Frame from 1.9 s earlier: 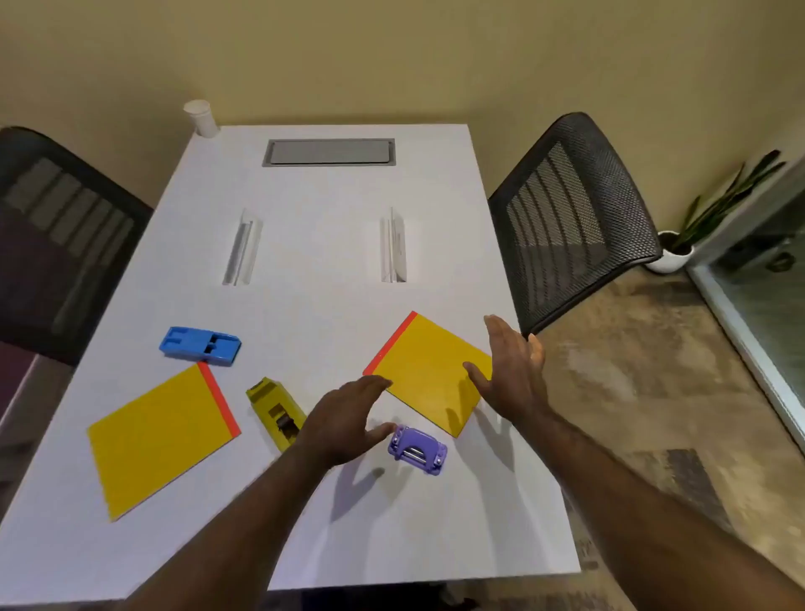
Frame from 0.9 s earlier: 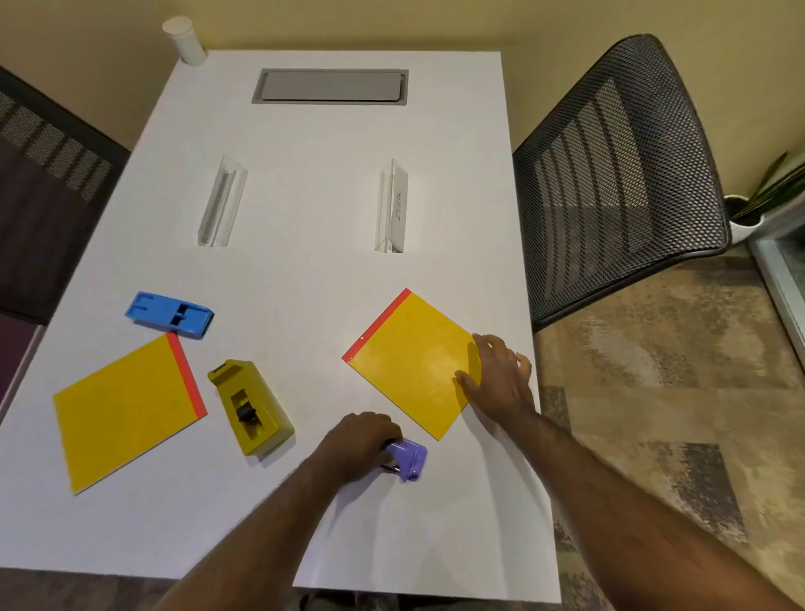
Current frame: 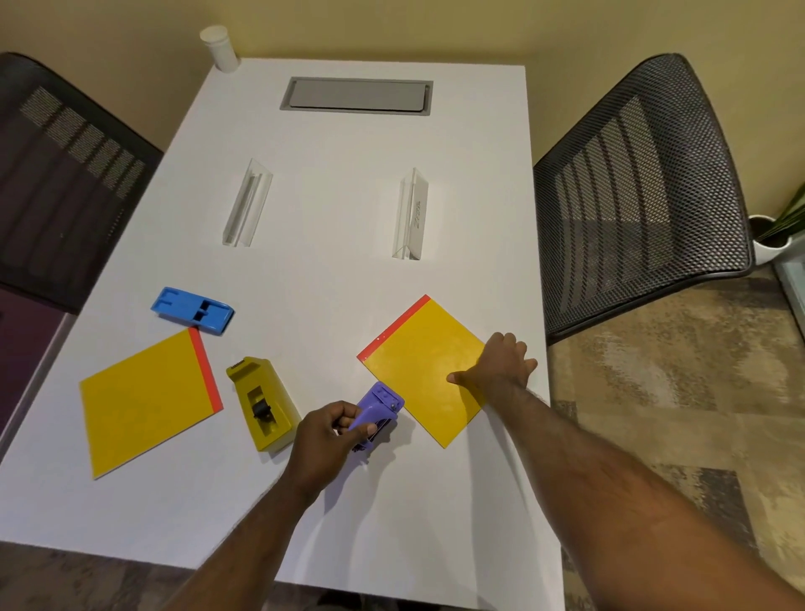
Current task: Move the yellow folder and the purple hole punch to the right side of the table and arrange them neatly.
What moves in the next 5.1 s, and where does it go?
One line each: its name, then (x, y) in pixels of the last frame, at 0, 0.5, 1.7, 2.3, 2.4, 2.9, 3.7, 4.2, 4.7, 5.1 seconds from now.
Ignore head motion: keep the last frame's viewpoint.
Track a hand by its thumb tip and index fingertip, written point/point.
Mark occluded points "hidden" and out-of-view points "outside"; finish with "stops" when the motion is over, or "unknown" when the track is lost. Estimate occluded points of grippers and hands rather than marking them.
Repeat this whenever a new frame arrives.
yellow folder with red edge: (430, 369) (428, 377) outside outside outside outside outside outside outside outside
purple hole punch: (374, 415) (362, 417) (478, 523) outside outside outside outside outside outside outside
left hand: (372, 428)/(368, 424) (352, 416)/(356, 415) (466, 523)/(473, 532) outside outside outside outside outside outside outside
right hand: (447, 375)/(494, 347) (463, 376)/(480, 370) outside outside outside outside outside outside outside outside

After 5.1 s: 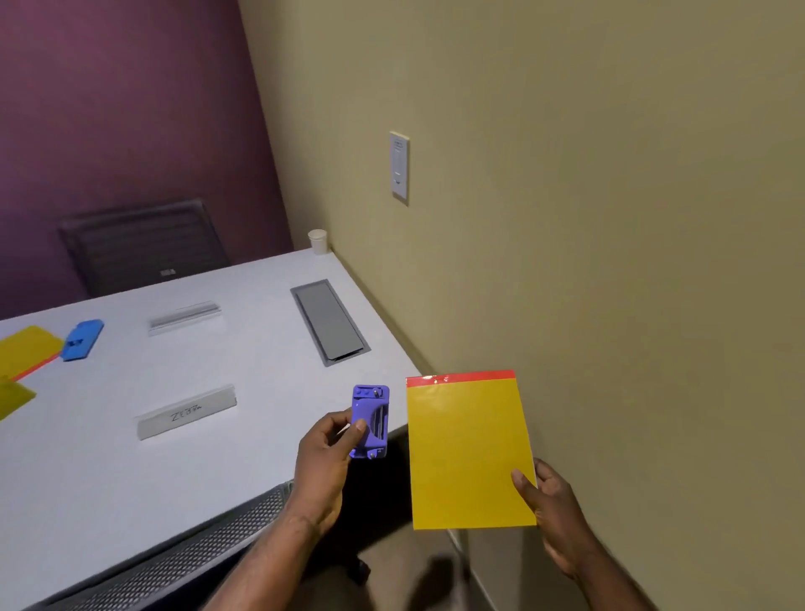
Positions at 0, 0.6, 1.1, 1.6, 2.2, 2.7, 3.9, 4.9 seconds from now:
yellow folder with red edge: (470, 450) (396, 375) (357, 332) (345, 329) (344, 333) (342, 330) (353, 323) (354, 324)
purple hole punch: (369, 422) (306, 360) (256, 335) (265, 334) (274, 337) (276, 331) (295, 334) (318, 349)
left hand: (360, 424)/(367, 419) (297, 374)/(301, 371) (251, 358)/(254, 354) (259, 367)/(260, 358) (269, 371)/(268, 361) (271, 366)/(270, 354) (289, 367)/(289, 357) (315, 366)/(318, 368)
right hand: (512, 473)/(505, 457) (428, 378)/(422, 371) (379, 328)/(378, 328) (365, 322)/(369, 325) (366, 326)/(373, 325) (355, 333)/(363, 320) (339, 360)/(329, 342) (316, 384)/(323, 355)

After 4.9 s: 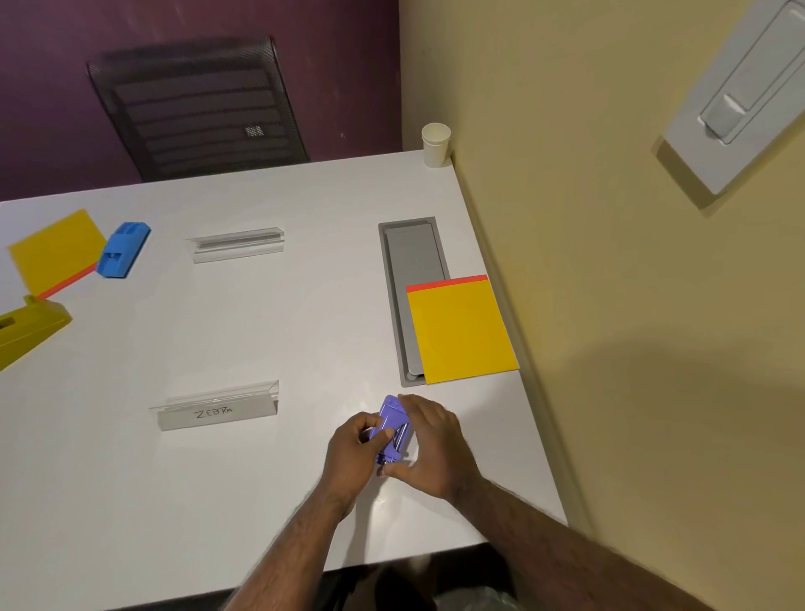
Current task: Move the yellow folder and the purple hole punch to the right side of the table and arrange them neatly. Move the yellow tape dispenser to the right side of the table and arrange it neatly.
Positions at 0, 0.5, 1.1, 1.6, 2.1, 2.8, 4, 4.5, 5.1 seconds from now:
purple hole punch: (392, 430) (422, 429) (478, 396) (491, 394) (492, 394) (499, 388) stops
left hand: (386, 428)/(389, 430) (417, 423)/(419, 424) (392, 448)/(385, 423) (381, 473)/(364, 418) (382, 477)/(367, 420) (341, 471)/(315, 405) unknown
right hand: (381, 470)/(402, 401) (406, 459)/(433, 409) (457, 401)/(499, 385) (469, 396)/(506, 385) (468, 396)/(510, 383) (406, 455)/(428, 400) outside outside outside

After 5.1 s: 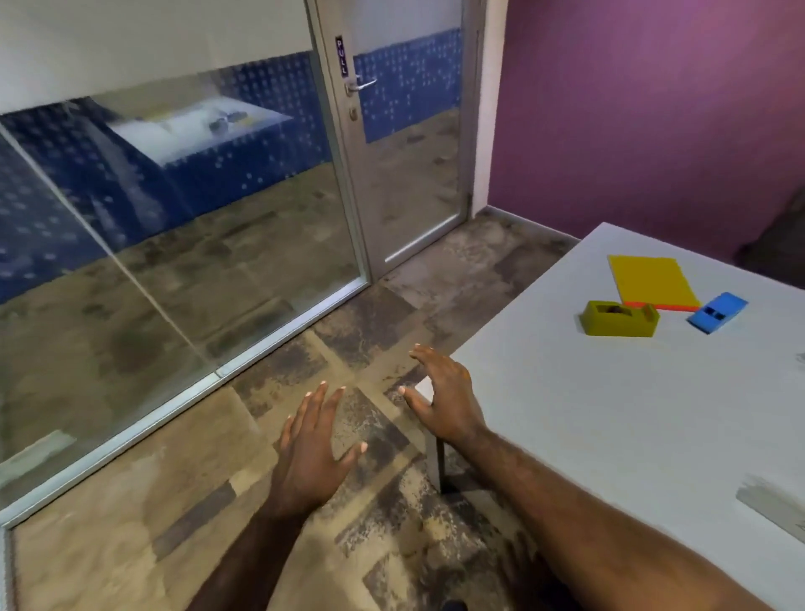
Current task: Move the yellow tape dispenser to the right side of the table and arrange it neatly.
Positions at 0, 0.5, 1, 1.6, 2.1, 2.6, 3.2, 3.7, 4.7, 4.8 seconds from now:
yellow tape dispenser: (619, 320) (619, 320) (619, 320) (619, 320) (616, 321) (609, 316) (633, 324) outside hidden hidden
left hand: (364, 440)/(336, 383) (503, 361)/(495, 319) (543, 347)/(546, 315) (536, 362)/(541, 329) (536, 362)/(540, 329) (535, 352)/(539, 318) (606, 340)/(615, 310) outside unknown
right hand: (402, 388)/(412, 352) (554, 354)/(571, 336) (600, 340)/(625, 329) (634, 306)/(668, 315) (648, 307)/(654, 318) (645, 310)/(644, 326) (688, 332)/(684, 351) outside unknown

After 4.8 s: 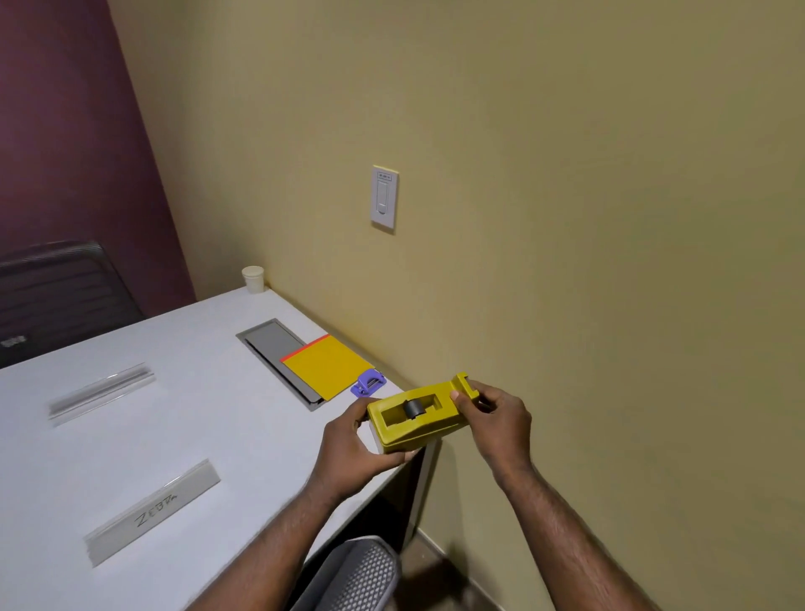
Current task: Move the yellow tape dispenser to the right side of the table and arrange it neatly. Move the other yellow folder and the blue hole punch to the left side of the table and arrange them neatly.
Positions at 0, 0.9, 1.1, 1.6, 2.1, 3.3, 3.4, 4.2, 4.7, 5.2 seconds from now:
yellow tape dispenser: (420, 415) (388, 389) (387, 394) (382, 400) (380, 401) (384, 394) stops
left hand: (412, 456)/(392, 409) (389, 408)/(368, 386) (390, 409)/(370, 391) (388, 412)/(367, 397) (385, 415)/(364, 399) (331, 425)/(302, 392) (311, 451)/(280, 412) unknown
right hand: (458, 392)/(466, 380) (408, 368)/(405, 371) (405, 373)/(402, 377) (397, 379)/(396, 381) (395, 381)/(395, 383) (340, 403)/(337, 376) (322, 421)/(315, 393) unknown

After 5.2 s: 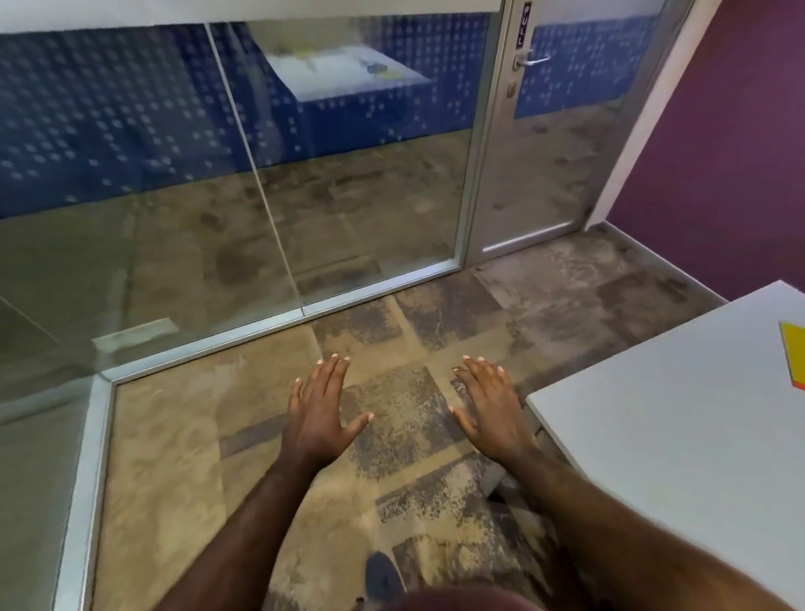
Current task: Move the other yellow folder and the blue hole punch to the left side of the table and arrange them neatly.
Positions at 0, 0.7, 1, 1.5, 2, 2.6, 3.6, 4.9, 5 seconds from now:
yellow folder with red edge: (795, 353) (795, 353) (795, 353) (795, 353) (795, 353) (795, 353) (795, 353) outside outside
left hand: (371, 411)/(343, 357) (423, 250)/(420, 209) (472, 203)/(473, 165) (556, 182)/(569, 152) (647, 195)/(680, 168) (757, 230)/(803, 215) outside outside outside
right hand: (453, 406)/(459, 372) (476, 261)/(492, 240) (519, 220)/(537, 201) (597, 200)/(624, 192) (682, 214)/(713, 219) (798, 273)/outside outside outside outside

